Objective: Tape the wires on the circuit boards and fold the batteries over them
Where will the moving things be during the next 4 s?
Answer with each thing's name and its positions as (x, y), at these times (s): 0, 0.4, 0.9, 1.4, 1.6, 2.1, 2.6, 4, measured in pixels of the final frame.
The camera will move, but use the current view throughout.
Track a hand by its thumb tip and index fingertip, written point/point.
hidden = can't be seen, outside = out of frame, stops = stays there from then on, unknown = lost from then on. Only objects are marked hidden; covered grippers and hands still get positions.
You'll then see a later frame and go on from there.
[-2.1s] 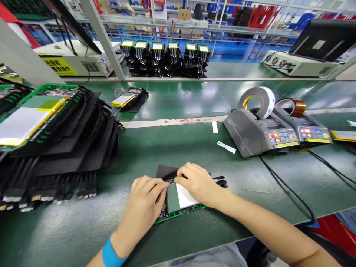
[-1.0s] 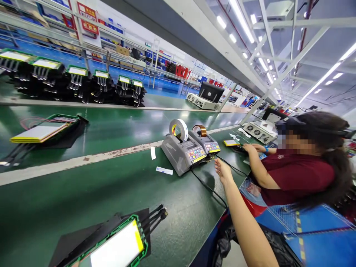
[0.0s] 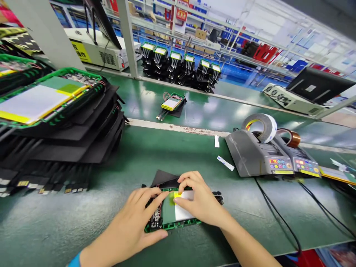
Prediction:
green housing with circuit board and battery: (175, 209) (175, 211) (174, 212) (176, 209) (176, 208) (176, 207) (177, 209) (184, 205)
black foam sheet: (166, 179) (166, 179) (166, 179) (166, 179) (166, 179) (166, 179) (166, 179) (184, 173)
small piece of yellow tape: (175, 197) (174, 198) (175, 198) (175, 199) (175, 200) (175, 200) (175, 200) (185, 193)
left hand: (160, 227)/(167, 196) (158, 228)/(168, 195) (159, 227)/(168, 195) (160, 227)/(168, 195) (156, 231)/(161, 190) (153, 230)/(157, 184) (163, 195)/(167, 184) (172, 195)/(163, 173)
right hand: (177, 200)/(181, 195) (176, 196)/(180, 183) (169, 200)/(172, 191) (178, 202)/(181, 193) (182, 201)/(182, 180) (177, 220)/(169, 176) (173, 216)/(175, 186) (183, 203)/(182, 178)

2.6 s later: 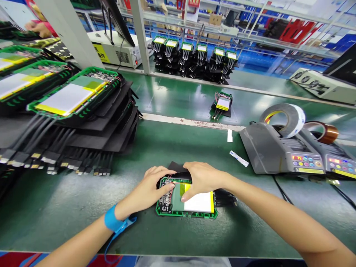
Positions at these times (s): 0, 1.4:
green housing with circuit board and battery: (186, 199) (193, 196)
black foam sheet: (177, 169) (194, 165)
small piece of yellow tape: (185, 189) (194, 184)
left hand: (173, 183)/(177, 174) (182, 184)/(173, 164)
right hand: (183, 203)/(185, 176) (192, 193)/(192, 169)

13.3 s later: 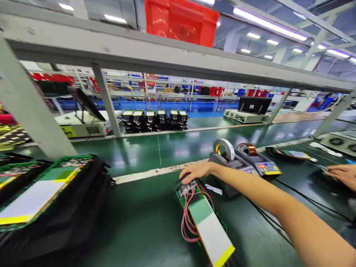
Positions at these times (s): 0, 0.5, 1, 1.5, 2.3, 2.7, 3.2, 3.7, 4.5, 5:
green housing with circuit board and pink wires: (199, 211) (195, 253) (214, 241) (194, 260) outside (197, 258) (196, 259) (197, 255) (197, 255) (199, 254)
silver battery with yellow edges: (211, 231) (211, 238) (205, 238) outside outside stops
black foam sheet: (179, 199) (187, 232) stops
right hand: (182, 187)/(181, 185) (160, 254)/(150, 250) (224, 225)/(220, 224) (222, 255)/(217, 245) (224, 261)/(221, 244) (219, 256)/(224, 261) (222, 246)/(219, 250) (219, 250)/(215, 257) outside/(225, 266) outside/(224, 266)

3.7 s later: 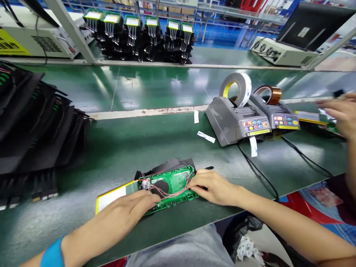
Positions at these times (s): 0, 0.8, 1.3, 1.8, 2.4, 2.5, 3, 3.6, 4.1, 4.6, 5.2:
double-sided tape strip with white backing: (254, 146) (254, 146) (254, 146) (252, 143) (276, 111) (274, 112) (180, 206) (171, 195) (171, 191) stops
left hand: (145, 208)/(162, 203) (155, 210)/(173, 205) (161, 208)/(170, 203) (163, 207)/(169, 200) (160, 208)/(169, 201) (161, 208)/(170, 199) (157, 207)/(169, 203) (158, 208)/(164, 211) (159, 207)/(163, 210) stops
right hand: (192, 188)/(187, 191) (197, 206)/(194, 197) (196, 207)/(193, 197) (257, 147)/(256, 149) (249, 130)/(275, 114) (249, 130)/(277, 114) (188, 206)/(190, 195) (173, 200)/(171, 188) (172, 197)/(171, 184) (172, 174)/(167, 162) (172, 181)/(173, 185)

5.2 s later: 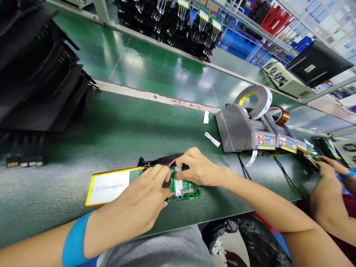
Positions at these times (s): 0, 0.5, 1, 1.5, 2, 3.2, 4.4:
left hand: (165, 198)/(167, 204) (164, 198)/(166, 203) (164, 198)/(167, 201) (165, 198)/(170, 197) (168, 199)/(173, 200) (157, 175)/(174, 174) (161, 181)/(178, 173)
right hand: (179, 175)/(178, 179) (173, 177)/(173, 177) (182, 174)/(179, 177) (186, 172)/(182, 174) (224, 177)/(219, 179) (195, 169)/(189, 164) (183, 188)/(181, 171)

